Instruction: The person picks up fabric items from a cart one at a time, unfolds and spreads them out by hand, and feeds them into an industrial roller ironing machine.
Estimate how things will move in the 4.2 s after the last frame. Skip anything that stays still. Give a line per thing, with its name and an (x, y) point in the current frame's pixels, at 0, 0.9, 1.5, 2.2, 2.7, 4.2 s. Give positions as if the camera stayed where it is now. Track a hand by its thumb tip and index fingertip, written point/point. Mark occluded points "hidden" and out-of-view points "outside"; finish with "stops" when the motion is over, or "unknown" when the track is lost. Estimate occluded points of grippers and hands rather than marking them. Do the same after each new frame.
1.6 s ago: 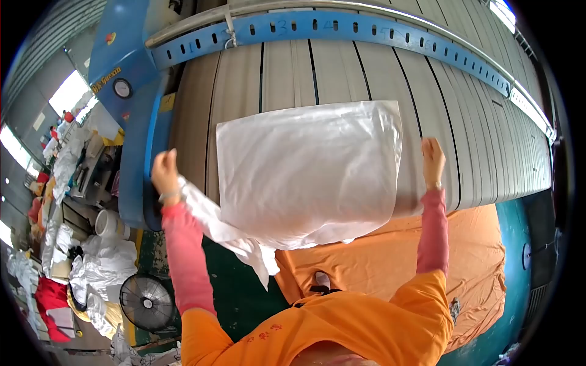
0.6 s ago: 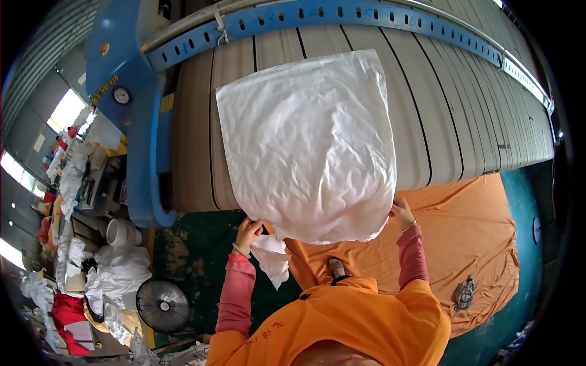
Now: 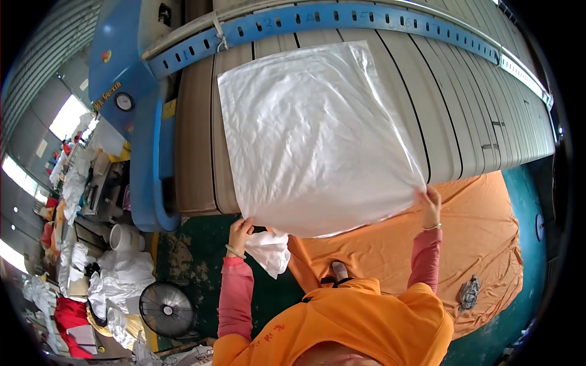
plain white pillowcase: (316, 142) (322, 133) (330, 136) stops
plain white pillowcase: (269, 251) (269, 260) (278, 261) (281, 268) (302, 256) (332, 177)
left hand: (252, 217)/(254, 225) (253, 217)/(253, 221) (255, 225)/(260, 225) (232, 259)/(235, 255) (224, 258)/(231, 248) (241, 146)/(238, 153)
right hand: (415, 191)/(414, 194) (411, 198)/(408, 197) (366, 237)/(365, 230) (300, 234)/(298, 232) (359, 235)/(359, 224) (415, 126)/(419, 128)

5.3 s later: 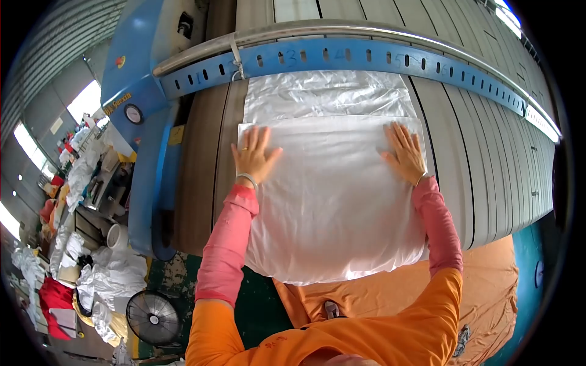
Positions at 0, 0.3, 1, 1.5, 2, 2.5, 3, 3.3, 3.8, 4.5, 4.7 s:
plain white pillowcase: (334, 197) (331, 191) (338, 205) (343, 251) (342, 226) (321, 223) (220, 181) stops
white pillowcase with black floral print: hidden hidden hidden hidden hidden hidden hidden hidden outside outside (213, 358)
left hand: (280, 152)/(269, 131) (258, 139)/(245, 122) (254, 267)/(250, 266) (246, 250)/(245, 239) (249, 229)/(247, 216) (251, 253)/(250, 232) (264, 283)/(243, 267) (206, 344)/(200, 339) outside (176, 365)/(173, 362) (195, 357)/(200, 354)
right hand: (386, 152)/(393, 127) (403, 138)/(415, 121) (410, 264)/(409, 268) (435, 231)/(438, 238) (433, 210)/(437, 215) (439, 209)/(442, 207) (394, 187)/(395, 176) (335, 202)/(334, 188) (250, 243)/(245, 226) outside/(180, 349) (206, 330)/(193, 324)

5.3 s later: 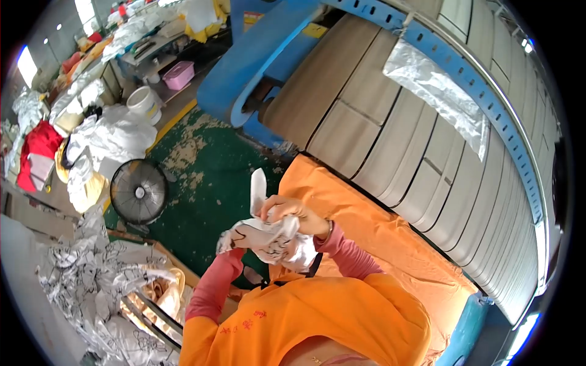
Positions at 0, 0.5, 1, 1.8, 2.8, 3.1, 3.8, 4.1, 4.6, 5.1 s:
white pillowcase with black floral print: (273, 238) (277, 263) (285, 238) (299, 237) (303, 230) (305, 223) (330, 229) (327, 227) (324, 226) (355, 233)
left hand: (268, 226)/(273, 219) (284, 240)/(289, 238) (249, 242)/(249, 240) (277, 214)/(286, 215) (271, 223)/(270, 220) (238, 229)/(240, 232) (311, 198)/(310, 205) (302, 216)/(298, 215) (283, 199)/(286, 197) (305, 203)/(308, 203)
right hand: (279, 233)/(273, 225) (289, 261)/(288, 259) (316, 227)/(318, 224) (344, 221)/(340, 209) (298, 218)/(292, 215) (376, 192)/(375, 190) (333, 215)/(333, 207) (361, 208)/(362, 213) (369, 225)/(367, 228) (419, 232)/(418, 235)

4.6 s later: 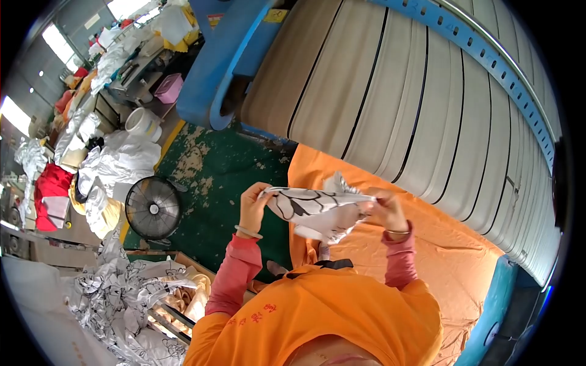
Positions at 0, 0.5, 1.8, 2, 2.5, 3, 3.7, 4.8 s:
white pillowcase with black floral print: (322, 210) (354, 214) (339, 192) (383, 189) (406, 83) (404, 80) (412, 79) (427, 98)
left hand: (270, 192)/(273, 190) (289, 193)/(292, 192) (290, 152)/(289, 153) (315, 128)/(308, 134) (347, 6)/(341, 6) (290, 90)/(298, 104) (323, 134)/(324, 135) (202, 250)/(203, 248)
right hand: (363, 206)/(362, 209) (419, 208)/(419, 211) (469, 240)/(469, 234) (476, 220)/(474, 216) (481, 78)/(485, 85) (471, 198)/(463, 205) (455, 204)/(448, 202) (340, 178)/(337, 158)

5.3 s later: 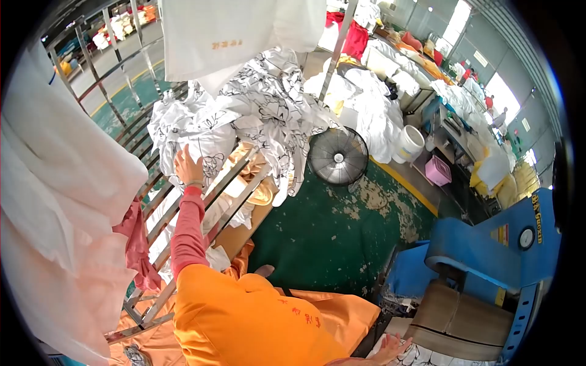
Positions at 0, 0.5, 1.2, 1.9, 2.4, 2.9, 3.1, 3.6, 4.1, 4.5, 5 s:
white pillowcase with black floral print: hidden (202, 134) (274, 155) (296, 214) (320, 234) (365, 303) (391, 329) (376, 330) (395, 332) (415, 334) (430, 359)
left hand: (201, 159)/(191, 146) (210, 126)/(209, 122) (292, 170)/(291, 172) (327, 236)/(327, 232) (243, 189)/(236, 166) (343, 310)/(358, 305) (365, 316)/(373, 318) (345, 305)/(365, 299) (362, 322)/(369, 321) (403, 309)/(401, 310) (420, 293)/(414, 295)
right hand: (400, 340)/(411, 338) (409, 341)/(419, 342) (372, 294)/(378, 285) (326, 267)/(325, 262) (376, 295)/(377, 286) (359, 311)/(366, 307) (361, 340)/(368, 339) (354, 344)/(364, 340) (352, 331)/(369, 329) (355, 352)/(358, 351) outside

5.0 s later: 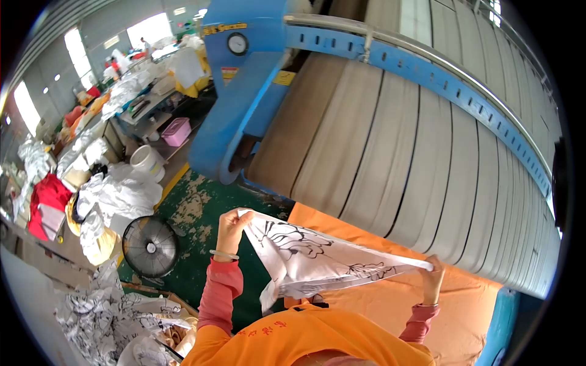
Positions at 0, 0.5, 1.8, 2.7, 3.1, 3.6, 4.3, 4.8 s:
white pillowcase with black floral print: (316, 259) (373, 67) (405, 129) (362, 200) stops
white pillowcase with black floral print: hidden hidden hidden hidden outside outside (252, 256) (252, 263)
left hand: (250, 211)/(253, 215) (327, 94)/(320, 93) (309, 173)/(312, 181) (266, 242)/(266, 241) (158, 349)/(145, 358) unknown
right hand: (417, 265)/(421, 263) (457, 148)/(457, 152) (454, 226)/(446, 234) (381, 256)/(380, 258) (327, 250)/(327, 248) (326, 253)/(326, 253) (269, 255)/(262, 233) (279, 252)/(271, 244)

